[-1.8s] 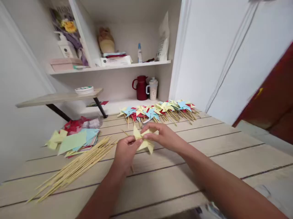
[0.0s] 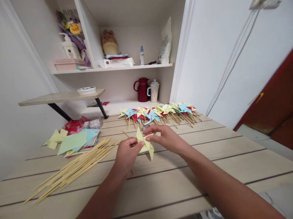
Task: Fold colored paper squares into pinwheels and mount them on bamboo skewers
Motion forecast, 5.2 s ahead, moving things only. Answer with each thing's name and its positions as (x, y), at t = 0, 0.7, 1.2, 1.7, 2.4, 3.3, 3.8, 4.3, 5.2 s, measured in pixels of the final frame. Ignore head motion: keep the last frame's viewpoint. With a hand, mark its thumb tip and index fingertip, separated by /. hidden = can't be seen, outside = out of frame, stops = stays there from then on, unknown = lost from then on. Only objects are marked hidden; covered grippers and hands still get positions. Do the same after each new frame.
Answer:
yellow paper pinwheel: (145, 142) (145, 135) (142, 131) (141, 133) (138, 135) (140, 138) (139, 137) (141, 137) (140, 135)
left hand: (147, 142)/(146, 143) (132, 130)/(131, 126) (144, 134)/(142, 127) (143, 135)/(142, 131) (140, 133)/(139, 133) (143, 137)/(142, 139) (141, 135)/(141, 136) (141, 137)/(141, 134) (142, 135)/(141, 135)
right hand: (146, 138)/(144, 136) (146, 135)/(150, 139) (145, 131)/(146, 134) (144, 134)/(145, 137) (145, 133)/(146, 127) (147, 134)/(141, 136) (147, 131)/(143, 128) (142, 141)/(145, 139) (141, 136)/(150, 137)

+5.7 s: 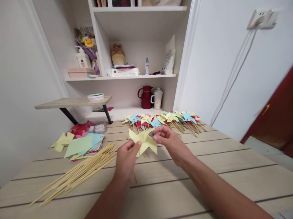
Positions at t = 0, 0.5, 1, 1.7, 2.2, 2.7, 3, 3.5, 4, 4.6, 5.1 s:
right hand: (153, 137)/(155, 133) (147, 145)/(152, 140) (147, 142)/(154, 140) (148, 146)/(152, 143) (150, 141)/(149, 142) (150, 141)/(148, 139) (151, 141)/(147, 141) (151, 143)/(144, 143) (151, 145)/(142, 145) (152, 143)/(144, 143) (154, 132)/(153, 137)

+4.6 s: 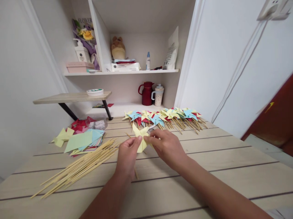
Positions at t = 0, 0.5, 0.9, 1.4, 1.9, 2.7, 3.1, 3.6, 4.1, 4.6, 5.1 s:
yellow paper pinwheel: (142, 137) (142, 135) (143, 137) (147, 138) (147, 138) (149, 140) (149, 140) (143, 137) (149, 141) stops
left hand: (144, 136)/(145, 137) (143, 137)/(142, 137) (144, 138)/(143, 139) (149, 139)/(148, 138) (150, 139)/(148, 136) (150, 142)/(149, 141) (150, 142)/(149, 140) (145, 138)/(144, 138) (150, 141)/(149, 140) (151, 142)/(151, 141) (150, 142)/(150, 142)
right hand: (152, 139)/(144, 139) (155, 128)/(153, 133) (144, 141)/(144, 138) (148, 138)/(154, 143) (149, 137)/(153, 143) (153, 132)/(152, 134) (152, 133)/(154, 137) (151, 134)/(154, 126) (151, 134)/(149, 135) (152, 135)/(151, 138) (149, 137)/(149, 134)

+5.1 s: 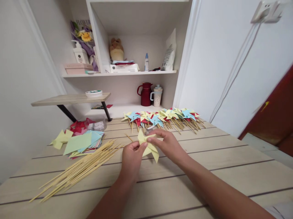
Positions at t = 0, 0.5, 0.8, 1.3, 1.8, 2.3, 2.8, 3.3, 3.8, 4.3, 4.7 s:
yellow paper pinwheel: (148, 143) (141, 140) (143, 142) (144, 142) (143, 143) (139, 141) (141, 142) (140, 142) (140, 142) (144, 142) (144, 141)
left hand: (149, 143)/(149, 143) (143, 139)/(142, 138) (145, 141)/(144, 140) (145, 140)/(146, 141) (145, 141)/(145, 143) (141, 139)/(141, 141) (141, 139)/(142, 141) (143, 139)/(143, 142) (143, 140)/(144, 141) (146, 140)/(146, 143) (146, 140)/(145, 144)
right hand: (149, 138)/(148, 135) (148, 135)/(146, 128) (145, 141)/(149, 143) (147, 141)/(152, 144) (146, 141)/(150, 145) (145, 146)/(148, 139) (146, 140)/(147, 142) (148, 141)/(144, 143) (146, 140)/(145, 144) (146, 139)/(155, 133) (145, 138)/(151, 141)

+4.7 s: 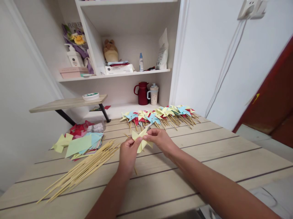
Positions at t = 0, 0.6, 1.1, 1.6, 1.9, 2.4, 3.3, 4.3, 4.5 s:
yellow paper pinwheel: (141, 139) (141, 137) (140, 138) (128, 136) (125, 136) (122, 134) (124, 135) (130, 137) (130, 136)
left hand: (143, 138)/(143, 142) (141, 136)/(142, 138) (143, 139)/(141, 137) (129, 136)/(127, 138) (126, 136)/(125, 138) (124, 135)/(122, 136) (126, 136)/(124, 138) (131, 138)/(130, 139) (132, 138)/(130, 138)
right hand: (142, 136)/(148, 139) (144, 135)/(149, 138) (143, 136)/(147, 140) (150, 126)/(147, 126) (149, 127)/(148, 129) (155, 137)/(154, 138) (151, 143)/(151, 143) (152, 146)/(152, 146) (152, 145)/(153, 146)

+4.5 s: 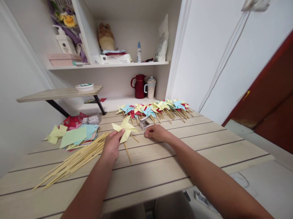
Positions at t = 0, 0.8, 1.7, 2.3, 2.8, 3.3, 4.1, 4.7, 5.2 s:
small metal thumbtack: (142, 137) (142, 137) (142, 137) (142, 137) (142, 137) (142, 137) (142, 137) (157, 154) (157, 154)
right hand: (147, 136)/(147, 138) (149, 141)/(150, 142) (147, 137)/(147, 138) (149, 136)/(148, 136) (145, 138)/(147, 140) (148, 143)/(148, 142) (158, 152)/(155, 152) (159, 156)/(159, 155) (159, 156)/(159, 155)

